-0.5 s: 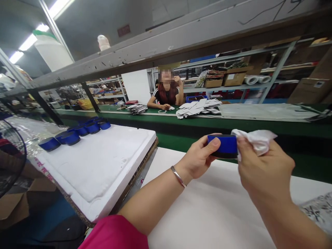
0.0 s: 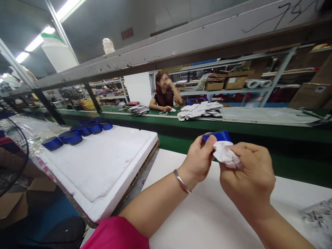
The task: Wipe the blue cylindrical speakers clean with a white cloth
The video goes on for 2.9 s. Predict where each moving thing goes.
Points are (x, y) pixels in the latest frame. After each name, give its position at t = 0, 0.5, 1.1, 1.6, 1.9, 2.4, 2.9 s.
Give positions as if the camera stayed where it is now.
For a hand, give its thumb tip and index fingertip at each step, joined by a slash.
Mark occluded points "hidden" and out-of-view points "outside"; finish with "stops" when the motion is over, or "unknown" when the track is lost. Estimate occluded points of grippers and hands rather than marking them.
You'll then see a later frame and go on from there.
blue cylindrical speaker: (218, 139) (230, 149) (227, 147) (221, 146) (227, 147) (221, 146) (226, 144)
white cloth: (226, 154) (258, 145) (260, 143) (272, 146) (261, 145) (243, 155) (279, 146)
left hand: (222, 129)/(215, 137) (227, 137)/(225, 137) (230, 138)/(223, 134) (224, 131)/(223, 135) (222, 134)/(223, 134) (235, 139)/(227, 142) (219, 130)/(226, 135)
right hand: (226, 150)/(225, 153) (236, 135)/(237, 144) (234, 138)/(238, 148) (240, 137)/(245, 143) (238, 136)/(240, 150) (232, 144)/(238, 151) (248, 137)/(253, 144)

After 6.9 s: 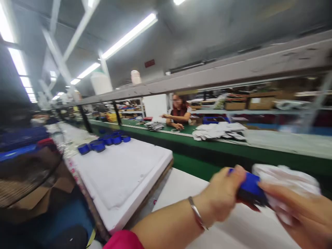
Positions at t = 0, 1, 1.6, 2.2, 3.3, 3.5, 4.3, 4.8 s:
left hand: (251, 169)/(251, 182) (242, 155)/(249, 175) (248, 165)/(252, 179) (251, 166)/(251, 181) stops

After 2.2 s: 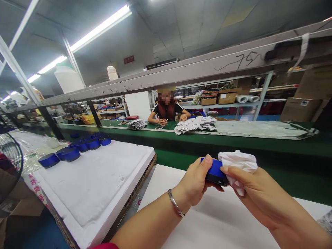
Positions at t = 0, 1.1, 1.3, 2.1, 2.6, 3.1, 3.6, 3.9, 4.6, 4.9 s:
right hand: (215, 164)/(241, 180) (216, 166)/(239, 179) (217, 166)/(239, 179) (214, 162)/(237, 177) (215, 161)/(238, 178) (217, 164)/(236, 177) (216, 162)/(238, 179) (218, 163)/(239, 180) (216, 161)/(234, 177) (216, 163)/(240, 179)

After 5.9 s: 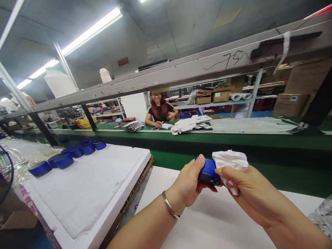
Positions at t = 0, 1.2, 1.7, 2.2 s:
blue cylindrical speaker: (210, 172) (207, 175) (208, 170) (204, 161)
white cloth: (230, 163) (217, 166) (227, 163) (236, 160)
left hand: (206, 152)/(213, 167) (204, 148)/(209, 167) (193, 142)/(218, 160) (189, 147)/(210, 152)
right hand: (208, 164)/(235, 180) (211, 164)/(210, 163) unknown

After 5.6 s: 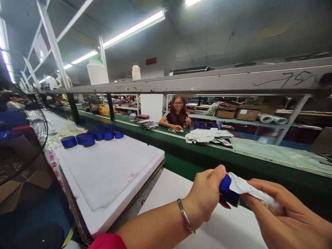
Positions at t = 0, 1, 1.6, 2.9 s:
blue cylindrical speaker: (230, 190) (233, 203) (233, 202) (230, 196)
white cloth: (252, 190) (260, 197) (252, 189) (261, 198)
left hand: (227, 164)/(229, 180) (226, 175)/(237, 193) (238, 171)/(238, 192) (223, 168)/(232, 186)
right hand: (246, 189)/(251, 186) (243, 190)/(238, 191) (237, 185)/(235, 186) (245, 176)/(239, 182)

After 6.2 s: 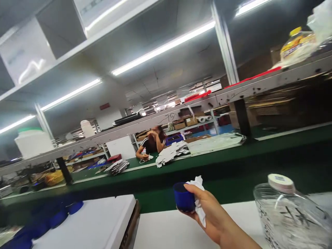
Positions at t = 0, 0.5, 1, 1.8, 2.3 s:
white cloth: (199, 197) (199, 195) (201, 199) (193, 193) (194, 195)
right hand: (183, 181)/(185, 182) (184, 181)/(187, 180) (180, 181)/(185, 184) (174, 191)/(193, 195) (177, 193)/(195, 199)

